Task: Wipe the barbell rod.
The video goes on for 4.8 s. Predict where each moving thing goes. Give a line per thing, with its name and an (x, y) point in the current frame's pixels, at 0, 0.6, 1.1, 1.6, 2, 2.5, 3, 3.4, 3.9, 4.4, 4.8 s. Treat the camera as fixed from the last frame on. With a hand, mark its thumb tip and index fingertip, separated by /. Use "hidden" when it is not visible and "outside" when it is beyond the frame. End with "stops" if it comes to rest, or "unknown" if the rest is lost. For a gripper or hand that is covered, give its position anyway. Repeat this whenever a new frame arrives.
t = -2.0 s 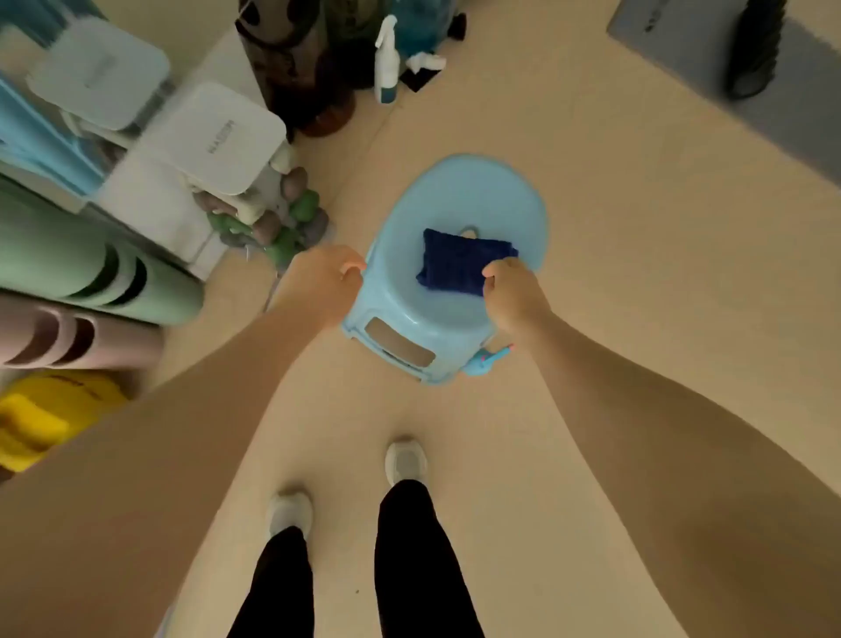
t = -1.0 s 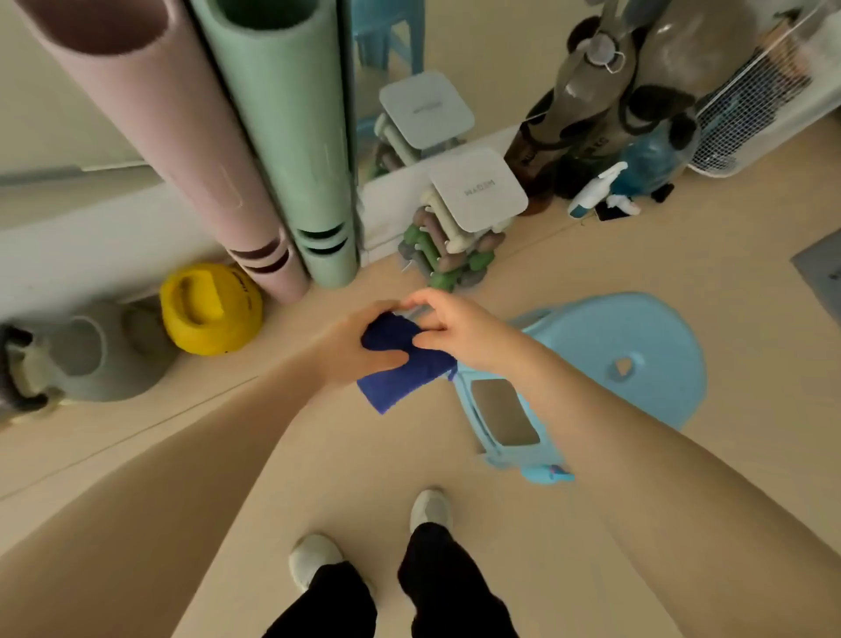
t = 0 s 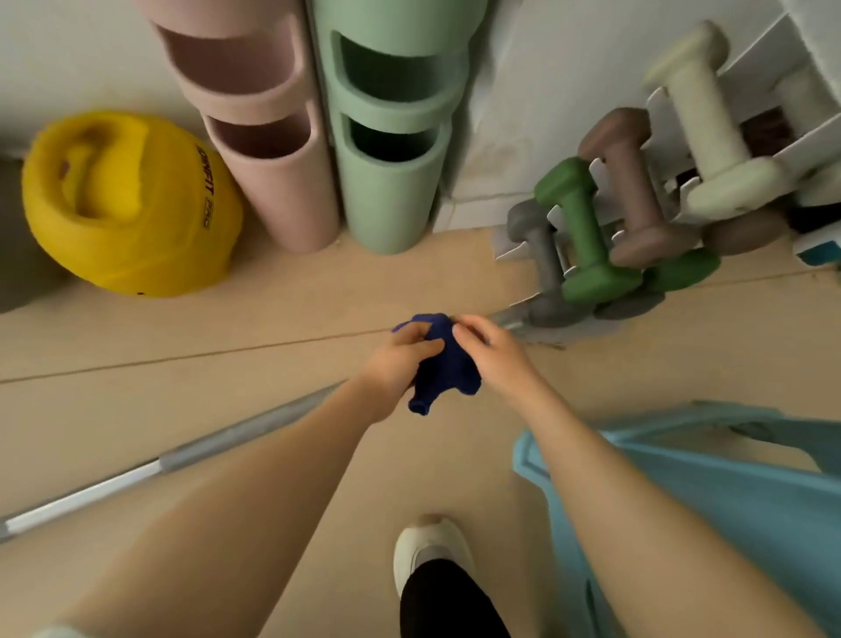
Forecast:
dark blue towel: (442, 360) (447, 329) (449, 328) (461, 333) (487, 323) (420, 335) (422, 336) (435, 331) (432, 331) (420, 344) (450, 348)
steel barbell rod: (81, 497) (81, 497) (52, 521) (60, 514) (64, 508) (58, 516) (54, 510) (62, 500) (63, 504) (67, 508) (65, 514)
left hand: (438, 344)/(449, 337) (413, 367)/(394, 332) (419, 370)/(404, 339) (422, 367)/(402, 331) (419, 361)/(401, 334) (420, 364)/(404, 341) (415, 356)/(399, 339) (411, 338)/(398, 307) (419, 354)/(403, 316) (421, 362)/(405, 324) (422, 367)/(412, 333)
right hand: (452, 326)/(446, 318) (435, 341)/(444, 327) (433, 344)/(441, 346) (440, 342)/(454, 336) (474, 319)/(484, 318) (409, 345)/(419, 351) (419, 352)/(420, 344) (438, 340)/(443, 328) (419, 317)/(433, 330) (411, 336)/(421, 339) (446, 318)/(466, 330)

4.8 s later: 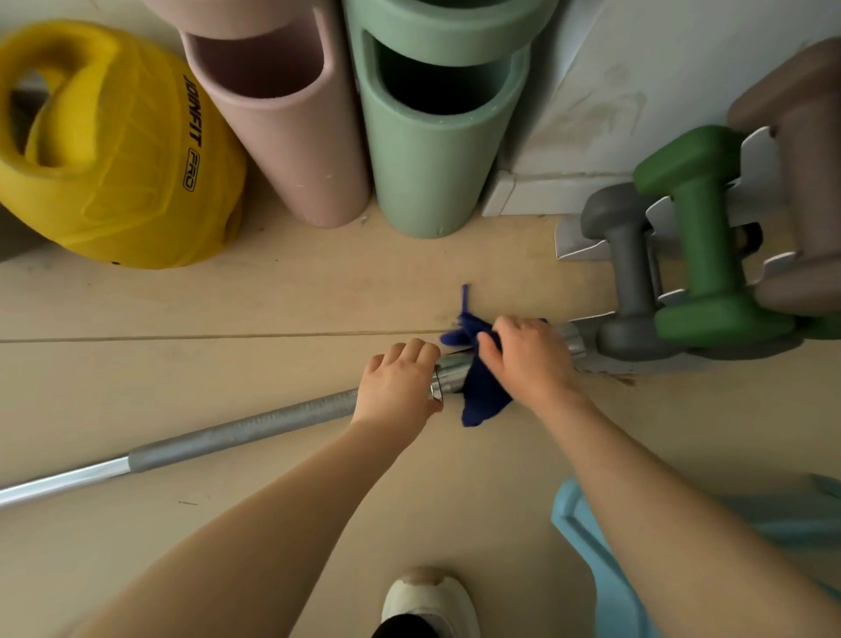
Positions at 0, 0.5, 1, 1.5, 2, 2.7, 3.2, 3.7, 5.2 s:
dark blue towel: (484, 368) (451, 359) (455, 401) (511, 369) (460, 350) (422, 358) (390, 385) (381, 382) (356, 389)
steel barbell rod: (55, 481) (69, 478) (62, 482) (64, 473) (45, 474) (21, 491) (32, 483) (32, 475) (37, 474)
left hand: (445, 390)/(438, 344) (437, 384)/(431, 343) (431, 382)/(426, 339) (438, 380)/(427, 336) (432, 375)/(426, 336) (307, 407)/(299, 369) (281, 443)/(278, 416) (269, 426)/(277, 409) (273, 425)/(274, 409)
right hand: (483, 330)/(507, 347) (439, 375)/(445, 376) (469, 386)/(457, 383) (536, 367)/(531, 362) (480, 374)/(462, 336) (448, 366)/(421, 331) (417, 400)/(398, 376) (394, 361)/(382, 346) (364, 398)/(358, 372)

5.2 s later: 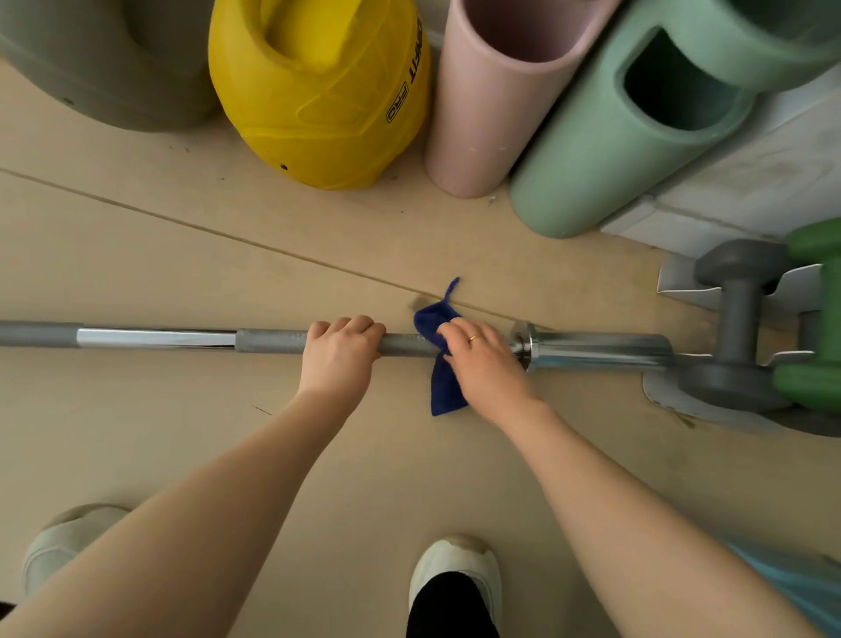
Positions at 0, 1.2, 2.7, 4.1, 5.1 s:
dark blue towel: (447, 353) (419, 354) (362, 386) (327, 315) (423, 331)
steel barbell rod: (158, 338) (156, 343) (145, 378) (154, 313) (149, 307)
left hand: (363, 362)/(370, 347) (371, 340)/(376, 312) (245, 421)/(250, 378) (238, 348)/(248, 325) (267, 316)/(291, 281)
right hand: (453, 363)/(453, 337) (416, 352)/(423, 328) (349, 368)/(365, 354) (312, 335)/(312, 315) (452, 335)/(459, 314)

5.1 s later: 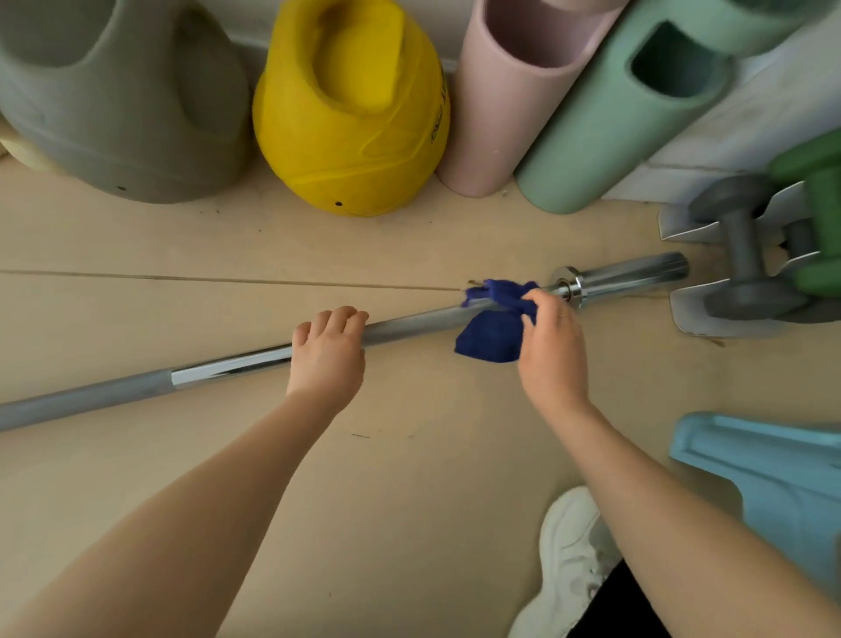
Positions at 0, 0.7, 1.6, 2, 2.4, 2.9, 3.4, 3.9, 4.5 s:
dark blue towel: (499, 320) (553, 307) (463, 315) (418, 333) (265, 377) (215, 384) (266, 353) (290, 362) (274, 351)
steel barbell rod: (240, 364) (254, 354) (246, 363) (249, 362) (259, 360) (259, 363) (257, 370) (269, 369) (261, 370)
left hand: (348, 345)/(359, 308) (385, 353)/(404, 325) (332, 335)/(340, 303) (279, 353)/(283, 320) (232, 373)/(228, 333) (185, 377)/(200, 370) (193, 383)/(204, 371) (180, 448)/(184, 419) (179, 429)/(191, 391)
right hand: (529, 315)/(528, 296) (544, 261)/(542, 267) (436, 312)/(438, 308) (429, 323)/(427, 313) (270, 370)/(265, 356) (220, 376)/(218, 355) (264, 370)/(261, 347) (290, 361)/(292, 343) (266, 361)/(262, 347)

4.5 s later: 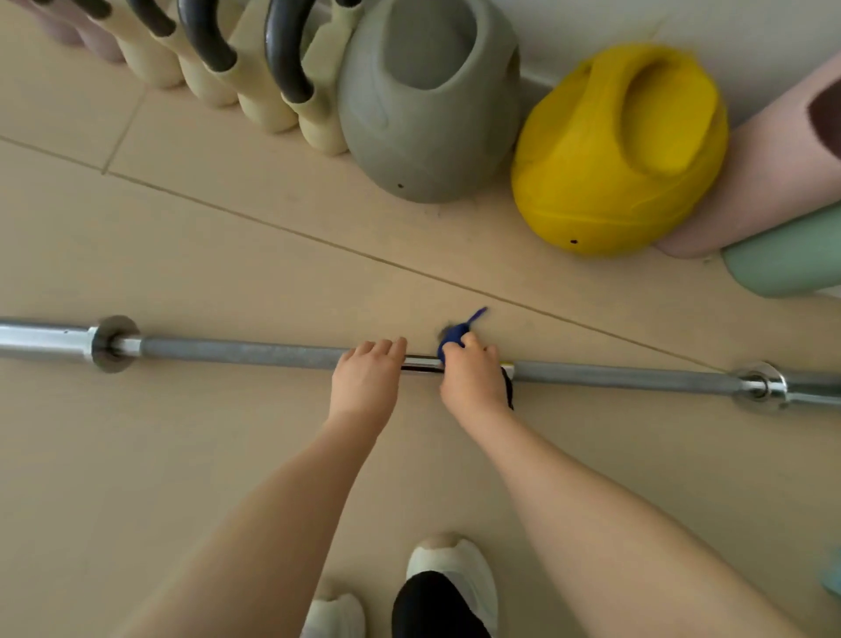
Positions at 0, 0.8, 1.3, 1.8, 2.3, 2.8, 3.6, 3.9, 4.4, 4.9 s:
dark blue towel: (467, 353) (469, 368) (445, 362) (424, 324) (426, 323) (397, 322) (391, 316) (414, 321) (342, 318) (243, 326)
steel barbell rod: (453, 367) (454, 377) (451, 370) (453, 330) (451, 333) (452, 333) (454, 330) (443, 328) (431, 333) (386, 342)
left hand: (377, 396)/(393, 367) (333, 377)/(342, 358) (327, 407)/(341, 380) (337, 350)/(339, 313) (309, 358)/(325, 337) (313, 346)/(331, 330) (314, 341)/(337, 321) (281, 319)/(303, 275) (144, 334)/(180, 292) (124, 358)/(127, 287)
right hand: (461, 361)/(453, 346) (469, 373)/(454, 357) (453, 388)/(443, 369) (431, 339)/(413, 301) (434, 346)/(411, 304) (404, 340)/(379, 299) (371, 317)/(367, 297) (397, 335)/(393, 302) (313, 339)/(313, 299) (209, 336)/(216, 308)

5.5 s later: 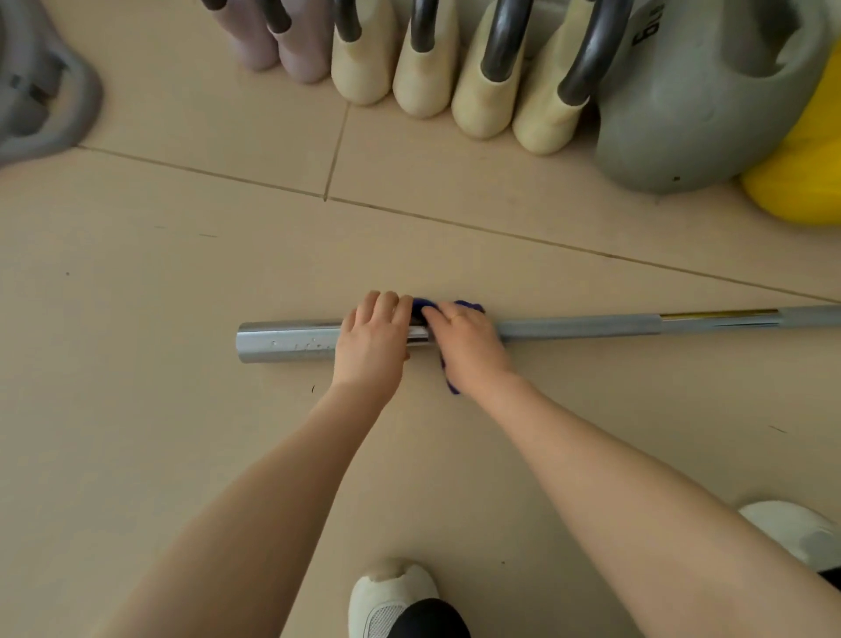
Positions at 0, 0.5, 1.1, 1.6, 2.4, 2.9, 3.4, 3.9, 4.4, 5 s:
dark blue towel: (447, 324) (446, 317) (556, 285) (600, 290) (467, 354) (482, 308) (369, 340) (339, 322) (251, 336) (280, 349)
steel barbell rod: (720, 320) (714, 314) (727, 310) (726, 316) (733, 345) (723, 336) (688, 357) (654, 353) (583, 350) (573, 338)
left hand: (400, 359)/(401, 305) (383, 368)/(388, 319) (388, 346)/(401, 308) (414, 360)/(424, 344) (417, 385)/(429, 382) (399, 366)/(408, 324) (248, 372)/(253, 336) (228, 350)/(251, 346) (193, 356)/(239, 337) (212, 351)/(256, 343)
right hand: (451, 332)/(435, 306) (462, 339)/(455, 330) (574, 324)/(563, 303) (615, 335)/(605, 295) (482, 360)/(464, 315) (496, 342)/(484, 296) (377, 367)/(349, 318) (359, 351)/(341, 307) (223, 371)/(215, 331) (242, 361)/(254, 311)

